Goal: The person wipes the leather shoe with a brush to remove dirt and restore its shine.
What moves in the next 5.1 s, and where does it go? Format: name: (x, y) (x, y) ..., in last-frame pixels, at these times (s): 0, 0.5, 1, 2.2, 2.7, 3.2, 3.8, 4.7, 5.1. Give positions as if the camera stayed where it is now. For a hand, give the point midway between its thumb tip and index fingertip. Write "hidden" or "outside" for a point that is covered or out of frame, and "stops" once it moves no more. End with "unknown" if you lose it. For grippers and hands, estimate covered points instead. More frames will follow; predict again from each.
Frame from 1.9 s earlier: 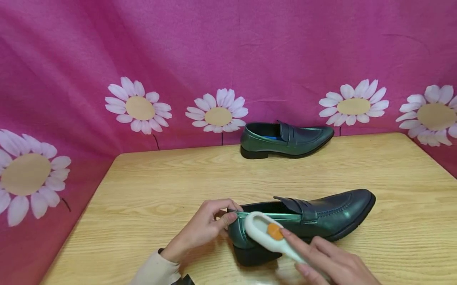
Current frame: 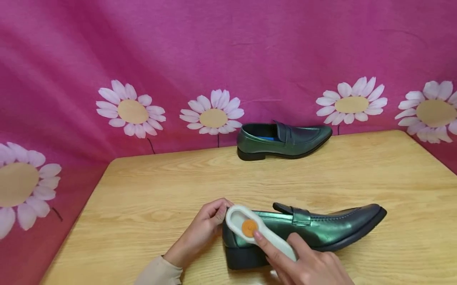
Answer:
white shoe brush with orange button: (256, 232) (244, 253) hidden (255, 241) (255, 241) (251, 242) (265, 220) (267, 222) (266, 224)
left hand: (235, 207) (237, 207) (237, 208) (235, 206) (238, 204) (238, 198) stops
right hand: (257, 250) (249, 266) unknown

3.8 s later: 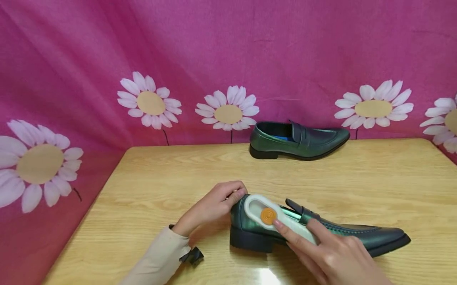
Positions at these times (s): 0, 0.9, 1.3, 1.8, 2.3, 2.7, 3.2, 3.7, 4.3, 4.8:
dark green leather loafer: (314, 228) (313, 228) (313, 225) (313, 226) (312, 229) (311, 227) (308, 221) (307, 219) (307, 222) (304, 223)
white shoe brush with orange button: (274, 219) (276, 221) (275, 223) (275, 222) (266, 230) (269, 227) (274, 230) (277, 221) (294, 203) (303, 197)
right hand: (280, 237) (283, 237) (279, 240) (281, 243) (273, 251) (275, 246) (286, 244) (288, 239) (299, 220) (310, 212)

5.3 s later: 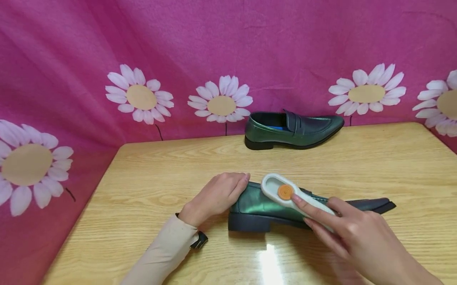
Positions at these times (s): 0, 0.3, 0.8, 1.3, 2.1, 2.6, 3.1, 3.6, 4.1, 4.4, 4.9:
dark green leather loafer: (301, 211) (301, 212) (301, 206) (302, 203) (301, 206) (303, 205) (298, 206) (284, 196) (287, 198) stops
white shoe brush with orange button: (291, 195) (289, 196) (286, 197) (282, 200) (308, 208) (302, 224) (315, 209) (315, 203) (332, 203) (332, 204) (327, 209)
left hand: (248, 184) (248, 184) (248, 184) (249, 181) (269, 182) (270, 185) (266, 181) (258, 176) stops
right hand: (298, 212) (295, 212) (290, 218) (287, 219) (311, 227) (311, 232) (315, 221) (318, 218) (334, 217) (333, 219) (328, 224)

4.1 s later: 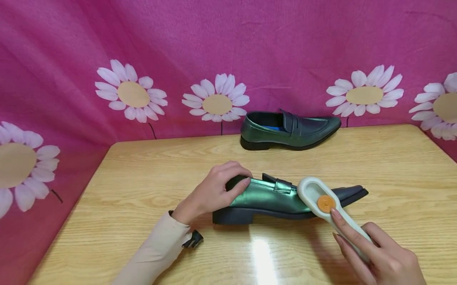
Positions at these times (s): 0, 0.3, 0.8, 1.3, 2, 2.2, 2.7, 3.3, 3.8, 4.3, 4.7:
white shoe brush with orange button: (329, 207) (330, 209) (325, 214) (315, 221) (319, 219) (328, 212) (330, 212) (349, 207) (341, 213) (316, 227) (355, 206)
left hand: (253, 179) (254, 181) (254, 181) (255, 182) (247, 174) (246, 173) (249, 175) (249, 174) (251, 174) (257, 176) (254, 169)
right hand: (331, 222) (330, 224) (325, 229) (316, 236) (321, 234) (328, 228) (327, 228) (346, 223) (337, 230) (316, 242) (349, 223)

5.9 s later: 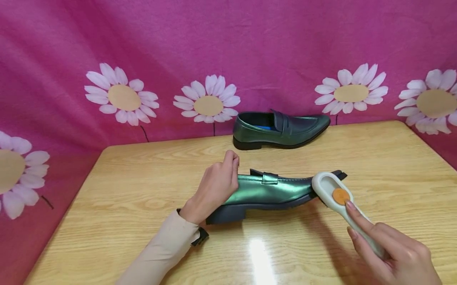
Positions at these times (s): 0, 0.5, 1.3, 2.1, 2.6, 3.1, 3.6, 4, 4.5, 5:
dark green leather loafer: (271, 193) (271, 195) (273, 197) (277, 200) (263, 191) (264, 193) (262, 194) (266, 199) stops
white shoe brush with orange button: (343, 201) (367, 193) (363, 197) (364, 200) (328, 225) (313, 223) (356, 193) (342, 197) (325, 202) (302, 211)
left hand: (240, 162) (243, 164) (244, 166) (257, 201) (245, 206) (250, 205) (223, 182) (228, 180) (233, 189) (233, 181)
right hand: (347, 211) (373, 203) (367, 210) (368, 209) (336, 231) (327, 231) (357, 199) (344, 204) (329, 212) (307, 221)

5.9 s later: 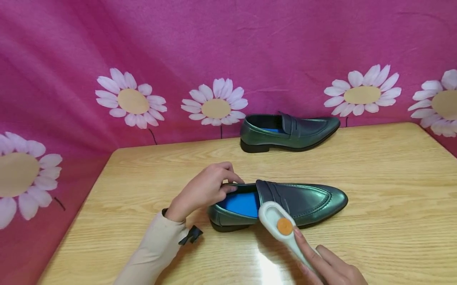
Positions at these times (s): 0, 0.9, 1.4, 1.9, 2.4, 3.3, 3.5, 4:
white shoe brush with orange button: (286, 231) (304, 223) (312, 220) (296, 201) (300, 214) (277, 199) (282, 217) (291, 201)
right hand: (294, 241) (311, 234) (317, 233) (303, 216) (305, 227) (286, 212) (292, 223) (297, 213)

